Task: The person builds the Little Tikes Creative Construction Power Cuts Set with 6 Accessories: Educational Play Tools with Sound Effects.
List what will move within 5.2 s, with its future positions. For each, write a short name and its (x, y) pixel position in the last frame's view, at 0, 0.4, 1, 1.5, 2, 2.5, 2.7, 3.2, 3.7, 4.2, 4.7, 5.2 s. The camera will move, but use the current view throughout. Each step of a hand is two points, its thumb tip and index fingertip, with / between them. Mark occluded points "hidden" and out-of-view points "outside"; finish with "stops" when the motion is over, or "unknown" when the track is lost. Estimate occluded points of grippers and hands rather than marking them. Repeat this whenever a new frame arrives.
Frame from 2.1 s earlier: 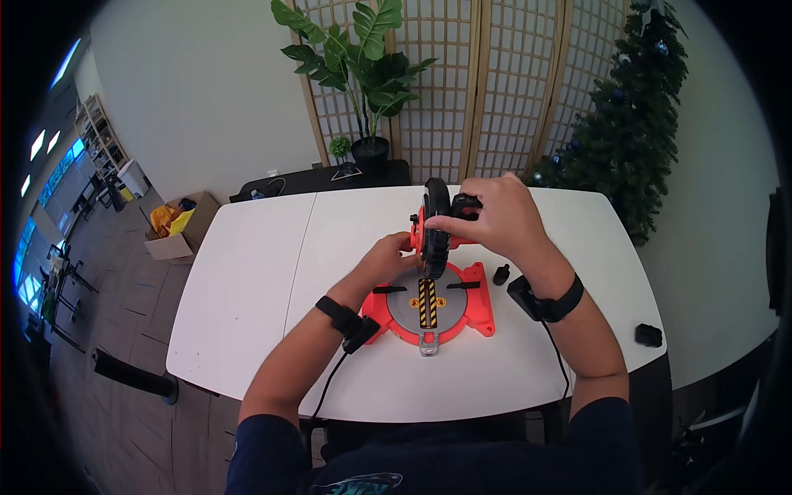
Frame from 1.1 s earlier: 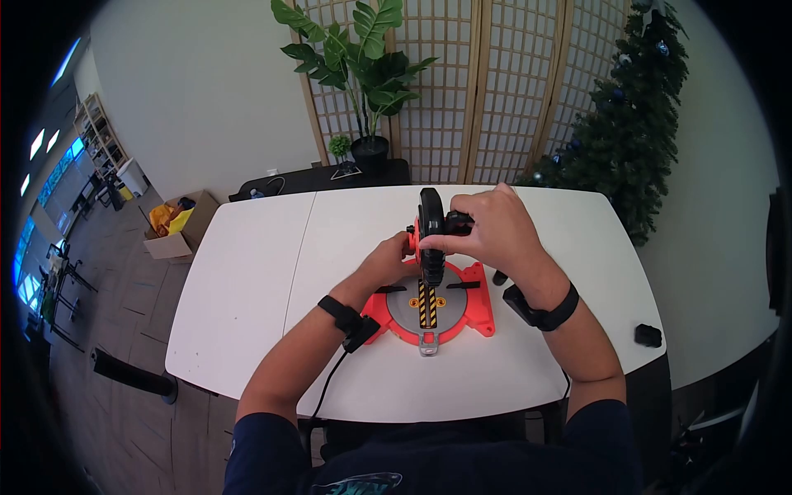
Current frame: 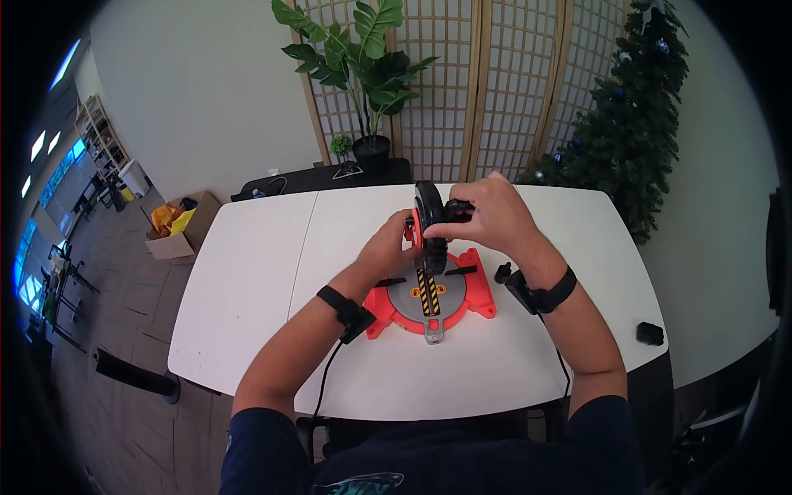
left hand: (420, 245)/(416, 212) (411, 235)/(418, 221) (414, 242)/(419, 229) (413, 242)/(417, 231) (411, 245)/(417, 234) (413, 245)/(418, 232) (415, 251)/(421, 232) (410, 259)/(417, 232) (402, 262)/(418, 227) (395, 315)/(383, 265) (387, 322)/(388, 265) (388, 311)/(386, 255)
right hand: (429, 236)/(462, 216) (425, 230)/(451, 211) (427, 252)/(465, 228) (425, 248)/(462, 232) (424, 226)/(460, 230) (428, 231)/(460, 232) (429, 242)/(460, 240) (432, 281)/(456, 261) (436, 314)/(465, 294) (444, 322)/(462, 300) (462, 271)/(461, 252) (455, 226)/(450, 211)

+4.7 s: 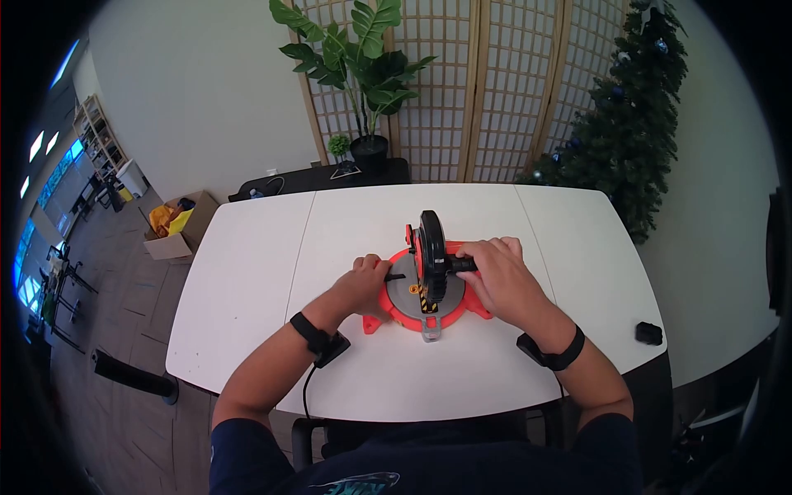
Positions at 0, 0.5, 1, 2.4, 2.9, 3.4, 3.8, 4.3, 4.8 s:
orange and black toy miter saw: (428, 277) (426, 262) (426, 258) stops
black screw-in knob: (501, 275) (501, 275) (501, 275) (471, 303) (442, 341) (433, 340) (427, 338) (432, 334) (433, 331)
left hand: (387, 322)/(387, 265) (388, 312)/(385, 256) (388, 303)/(388, 249) (386, 305)/(389, 250) (387, 304)/(389, 252) (386, 304)/(388, 250) (386, 303)/(387, 251) stops
right hand: (463, 272)/(462, 253) (455, 227)/(450, 211) (456, 229)/(456, 209) (465, 315)/(473, 296) (434, 338)/(443, 333) (426, 327)/(430, 333) (423, 329)/(425, 334) (429, 322)/(427, 332) (434, 324)/(430, 310)

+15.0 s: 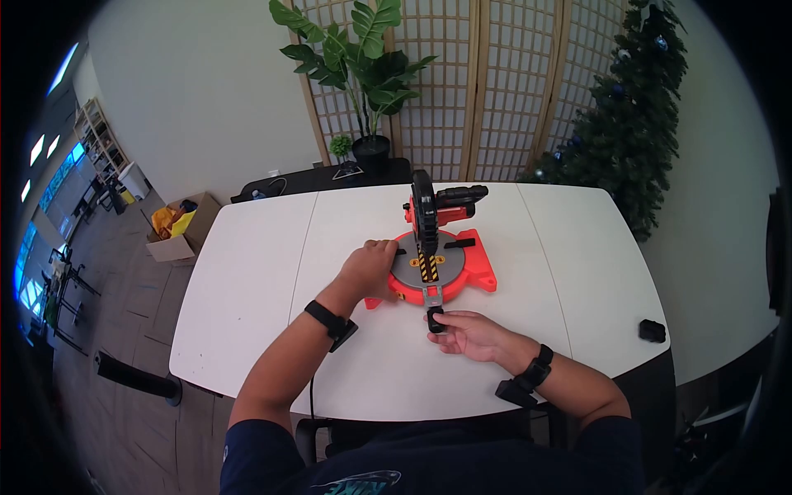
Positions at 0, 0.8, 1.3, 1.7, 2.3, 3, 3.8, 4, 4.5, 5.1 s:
right hand: (436, 312)/(432, 318) (439, 311)/(432, 317) (439, 313)/(433, 318) (440, 315)/(432, 319) (439, 314)/(431, 320) (440, 310)/(429, 319) (438, 309)/(432, 320) (439, 310)/(431, 320) (459, 293)/(467, 295) (479, 260)/(478, 257)

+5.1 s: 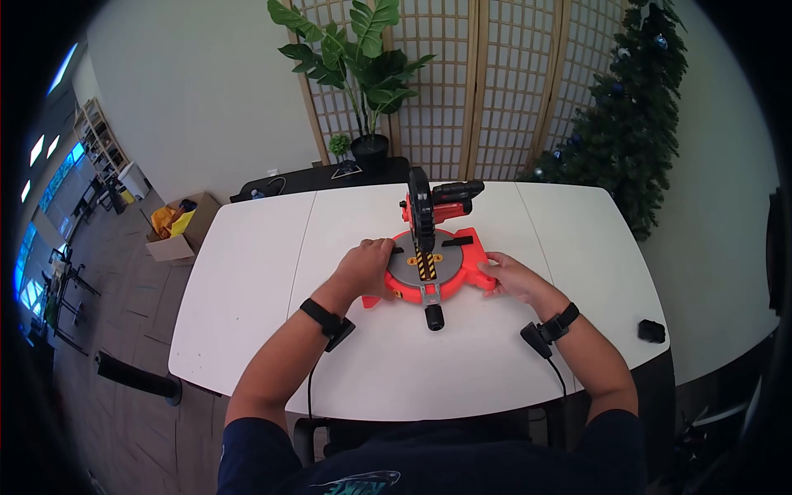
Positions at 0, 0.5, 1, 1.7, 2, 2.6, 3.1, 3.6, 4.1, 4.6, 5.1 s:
orange and black toy miter saw: (424, 245) (425, 249) (423, 255) (422, 257) (423, 259) (424, 259) (424, 260) (428, 274) (429, 282) stops
black screw-in knob: (434, 318) (432, 322) (429, 329) (426, 333) (424, 333) (425, 334) (425, 335) (428, 350) (431, 359) stops
left hand: (389, 294)/(389, 246) (385, 297)/(384, 237) (384, 299)/(377, 242) (382, 302)/(376, 244) (382, 303)/(376, 244) (382, 303)/(376, 244) (383, 302)/(377, 244) (385, 315)/(379, 256) (384, 324)/(378, 262) (359, 313)/(347, 259) (276, 307)/(262, 272)
right hand: (477, 259)/(476, 256) (476, 264)/(471, 261) (472, 276)/(471, 265) (467, 289)/(486, 282) (467, 291)/(486, 281) (468, 298)/(466, 245) (468, 296)/(459, 246) (474, 309)/(466, 258) (473, 317)/(466, 262) (492, 311)/(494, 264) (567, 287)/(570, 274)

